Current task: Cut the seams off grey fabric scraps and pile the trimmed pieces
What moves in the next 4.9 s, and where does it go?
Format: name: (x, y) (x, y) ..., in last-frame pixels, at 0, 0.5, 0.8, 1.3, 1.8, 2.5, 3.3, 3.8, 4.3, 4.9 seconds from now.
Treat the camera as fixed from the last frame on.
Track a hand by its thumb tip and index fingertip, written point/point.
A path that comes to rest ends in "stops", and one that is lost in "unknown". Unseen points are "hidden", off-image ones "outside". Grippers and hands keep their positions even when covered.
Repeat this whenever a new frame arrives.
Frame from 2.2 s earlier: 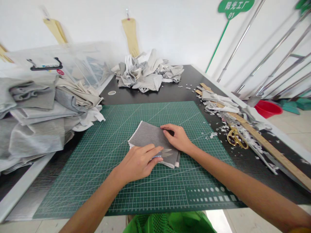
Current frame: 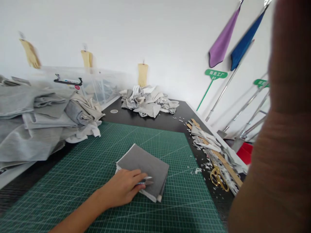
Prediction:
small blue-handled thread snips: (145, 181) (144, 179) (144, 181) (140, 172) (143, 177) (146, 185) (135, 165) (132, 168) (149, 187) (141, 178)
left hand: (144, 185)/(150, 179) (143, 185)/(149, 178) (142, 185)/(148, 178) (139, 175)/(143, 168) (140, 180)/(145, 175) (143, 188)/(149, 183) (132, 168)/(137, 161) (128, 172)/(135, 164) (146, 189)/(149, 183) (139, 183)/(145, 173)

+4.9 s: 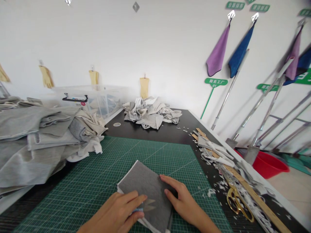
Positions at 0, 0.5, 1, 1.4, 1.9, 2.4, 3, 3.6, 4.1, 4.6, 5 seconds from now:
small blue-handled thread snips: (143, 206) (134, 194) (145, 210) (145, 210) (139, 201) (137, 199) (145, 213) (143, 207) (142, 205) (146, 217) (144, 211)
left hand: (141, 214)/(148, 200) (129, 198)/(136, 188) (142, 215)/(148, 202) (142, 216)/(148, 202) (134, 208)/(143, 197) (133, 206)/(140, 193) (143, 218)/(149, 206) (139, 213)/(147, 200) (137, 210)/(145, 199) (145, 224)/(150, 212) (140, 216)/(148, 208)

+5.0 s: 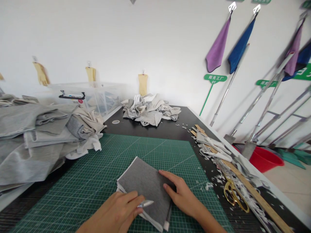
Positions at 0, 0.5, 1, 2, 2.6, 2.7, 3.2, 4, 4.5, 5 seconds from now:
small blue-handled thread snips: (143, 205) (139, 196) (142, 202) (140, 199) (139, 197) (140, 199) (141, 201) (146, 214) (141, 203) (135, 195)
left hand: (140, 209)/(147, 202) (135, 202)/(142, 190) (137, 207)/(145, 194) (136, 205)/(145, 193) (136, 204)/(143, 194) (136, 204)/(144, 195) (136, 205)/(144, 194) (145, 218)/(150, 210) (136, 208)/(146, 199) (131, 201)/(140, 191)

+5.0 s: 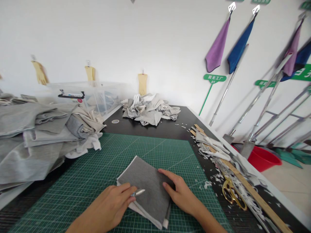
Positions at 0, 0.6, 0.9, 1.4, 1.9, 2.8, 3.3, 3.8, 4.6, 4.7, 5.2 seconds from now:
small blue-handled thread snips: (135, 194) (144, 209) (147, 214) (145, 208) (142, 207) (139, 198) (140, 199) (141, 200) (140, 201) (139, 200) (145, 209)
left hand: (131, 199)/(140, 189) (140, 214)/(148, 202) (144, 220)/(151, 207) (140, 218)/(149, 197) (138, 216)/(146, 201) (138, 206)/(142, 194) (138, 208)/(143, 193) (138, 209)/(143, 194) (139, 209)/(143, 196) (138, 208)/(143, 198) (142, 219)/(147, 206)

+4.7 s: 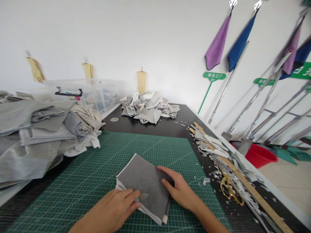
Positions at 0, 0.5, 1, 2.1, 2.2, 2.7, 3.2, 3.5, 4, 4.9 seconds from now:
small blue-handled thread snips: (138, 197) (144, 206) (146, 212) (126, 189) (125, 188) (123, 183) (123, 184) (129, 189) (139, 201) (143, 207)
left hand: (138, 204)/(143, 195) (142, 215)/(147, 202) (146, 222)/(149, 204) (127, 194)/(131, 182) (126, 192)/(129, 182) (124, 186)/(128, 179) (124, 187)/(128, 180) (126, 196)/(132, 183) (134, 207)/(143, 195) (140, 214)/(149, 201)

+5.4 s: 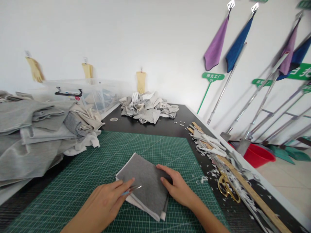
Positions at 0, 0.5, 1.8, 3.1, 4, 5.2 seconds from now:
small blue-handled thread snips: (131, 190) (125, 187) (125, 186) (123, 185) (135, 196) (128, 193)
left hand: (127, 192)/(134, 180) (126, 191)/(128, 181) (127, 192)/(129, 183) (124, 189)/(126, 181) (134, 204)/(139, 191) (127, 197)/(134, 184)

